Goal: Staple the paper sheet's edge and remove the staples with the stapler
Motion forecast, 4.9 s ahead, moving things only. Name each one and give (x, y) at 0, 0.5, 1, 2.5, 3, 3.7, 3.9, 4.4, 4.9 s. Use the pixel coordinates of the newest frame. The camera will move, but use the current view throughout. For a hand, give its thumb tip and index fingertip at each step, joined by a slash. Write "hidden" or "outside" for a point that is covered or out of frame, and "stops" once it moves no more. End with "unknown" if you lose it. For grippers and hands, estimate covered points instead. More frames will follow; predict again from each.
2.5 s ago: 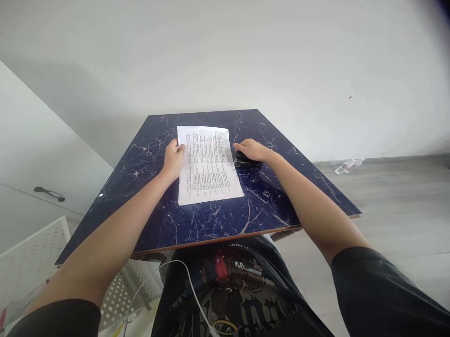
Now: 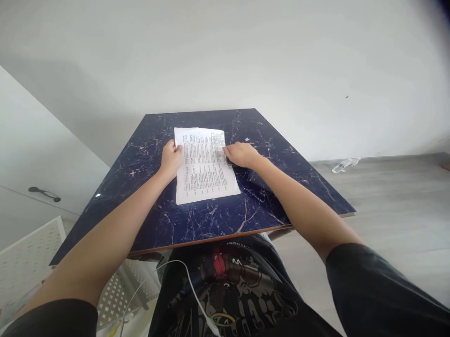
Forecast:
printed white paper sheets: (203, 165) (209, 172) (214, 173) (210, 173) (172, 182) (219, 172) stops
black stapler with orange button: (235, 163) (253, 154) (213, 172) (216, 172) (178, 181) (228, 171) (228, 171) (225, 171) (224, 166)
left hand: (182, 146)/(184, 145) (192, 158)/(192, 150) unknown
right hand: (225, 149)/(229, 159) (245, 131)/(247, 144) (201, 155)/(209, 167) (195, 154)/(195, 144) (162, 167)/(156, 160) (213, 144)/(209, 143) (234, 129)/(224, 143) (234, 135)/(225, 153) (222, 170)/(219, 166)

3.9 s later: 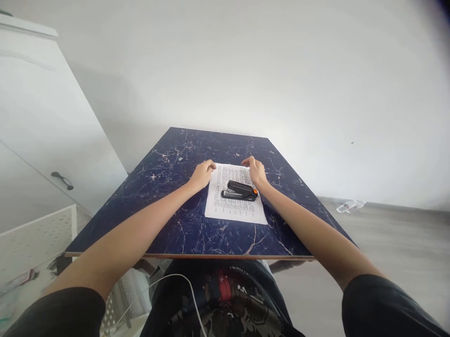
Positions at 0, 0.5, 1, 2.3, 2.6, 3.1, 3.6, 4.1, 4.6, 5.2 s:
black stapler with orange button: (240, 191) (237, 191) (237, 186) (235, 181) stops
left hand: (209, 168)/(216, 170) (209, 166)/(214, 170) (210, 161)/(215, 166) (201, 198)/(197, 189) (206, 186)/(204, 186) (234, 177)/(224, 171) (228, 173)/(226, 169) (182, 166)/(185, 162) (187, 166)/(190, 164) (214, 165)/(211, 163)
right hand: (252, 155)/(240, 165) (253, 160)/(241, 174) (237, 189)/(234, 185) (231, 183)/(231, 175) (234, 177)/(235, 169) (232, 185)/(230, 172) (238, 175)/(237, 174) (269, 170)/(262, 169) (266, 170)/(259, 166) (264, 171)/(258, 169)

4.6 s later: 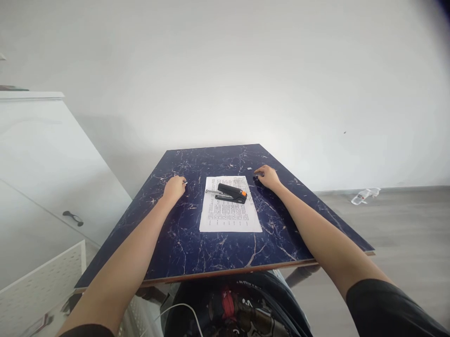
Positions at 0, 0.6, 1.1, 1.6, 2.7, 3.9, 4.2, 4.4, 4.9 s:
printed white paper sheets: (229, 202) (229, 202) (229, 202) (229, 202) (229, 202) (232, 205) (231, 202) (230, 202) (222, 196)
black stapler with orange button: (231, 194) (231, 194) (231, 194) (231, 194) (231, 194) (233, 192) (259, 182) (264, 180) (262, 183)
left hand: (184, 185)/(187, 183) (207, 181)/(205, 179) (210, 183)/(213, 178) (212, 191)/(216, 191) (204, 193)/(210, 189) (210, 186)/(208, 181) (209, 191)/(205, 188) (207, 189)/(207, 187) (201, 179)/(201, 178)
right hand: (261, 176)/(254, 173) (260, 177)/(253, 176) (259, 177)/(253, 177) (259, 177)/(253, 177) (243, 180)/(240, 179) (229, 194)/(225, 185) (254, 186)/(250, 177) (259, 181)/(256, 172) (256, 186)/(251, 177)

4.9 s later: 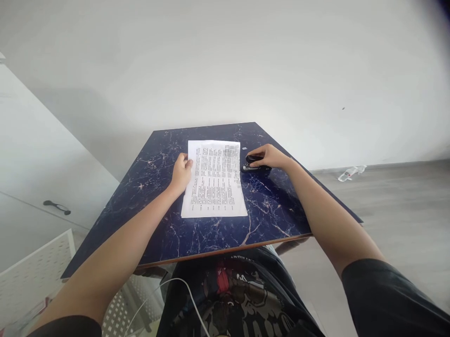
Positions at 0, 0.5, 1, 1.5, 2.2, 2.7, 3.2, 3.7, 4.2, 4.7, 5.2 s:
black stapler with orange button: (257, 163) (256, 162) (255, 169) (254, 169) (245, 168) (243, 168) (243, 168) (242, 168) (242, 168) (241, 170) (238, 172)
left hand: (192, 161)/(192, 160) (188, 154)/(187, 153) (188, 153)/(186, 152) (190, 157)/(187, 156) (192, 161)/(190, 160) stops
right hand: (251, 166)/(246, 157) (252, 164)/(256, 163) (250, 168)/(249, 166) (246, 154)/(249, 163) (238, 154)/(247, 165) (238, 154)/(242, 166) (239, 154)/(242, 166) (239, 155)/(242, 164) (239, 155)/(242, 164) (238, 156)/(242, 165) (235, 163)/(238, 169)

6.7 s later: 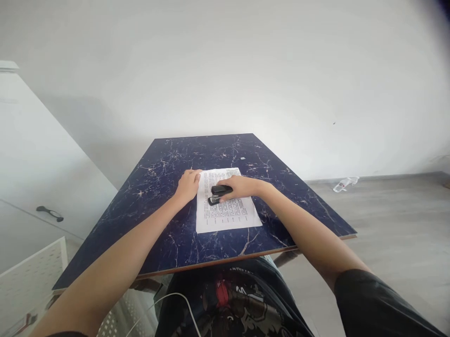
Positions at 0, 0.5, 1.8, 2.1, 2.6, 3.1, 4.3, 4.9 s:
printed white paper sheets: (224, 199) (260, 192) (171, 210) (188, 205) (221, 200) stops
black stapler with orange button: (221, 194) (259, 186) (173, 203) (192, 200) (226, 192) (221, 195) (217, 173) (220, 183)
left hand: (198, 175)/(203, 172) (196, 174)/(202, 175) (132, 158)/(141, 160) (141, 159)/(149, 161) (185, 165)/(190, 170) (190, 167)/(194, 173) (198, 167)/(206, 172) (191, 164)/(190, 157)
right hand: (221, 199)/(220, 195) (263, 182)/(260, 178) (163, 182)/(162, 171) (183, 187)/(175, 181) (227, 157)/(216, 162) (221, 164)/(211, 174) (221, 176)/(211, 177) (217, 188)/(221, 185)

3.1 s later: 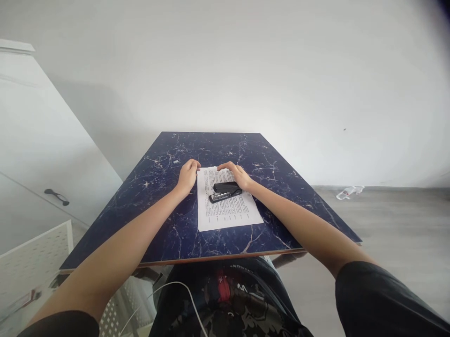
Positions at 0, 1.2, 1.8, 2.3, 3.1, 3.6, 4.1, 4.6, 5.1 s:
black stapler with orange button: (226, 192) (223, 170) (225, 180) (224, 186) stops
left hand: (197, 162)/(200, 168) (205, 162)/(212, 168) (199, 159)/(198, 152) (219, 177)/(213, 161) (176, 168)/(178, 168) (182, 165)/(185, 164) (195, 162)/(195, 163) (197, 160)/(199, 162) (206, 187)/(209, 181)
right hand: (228, 161)/(217, 170) (228, 173)/(218, 174) (223, 185)/(227, 182) (220, 180)/(215, 173) (255, 162)/(255, 161) (255, 163)/(254, 161) (247, 163)/(244, 163) (245, 166)/(241, 167) (243, 170)/(239, 170)

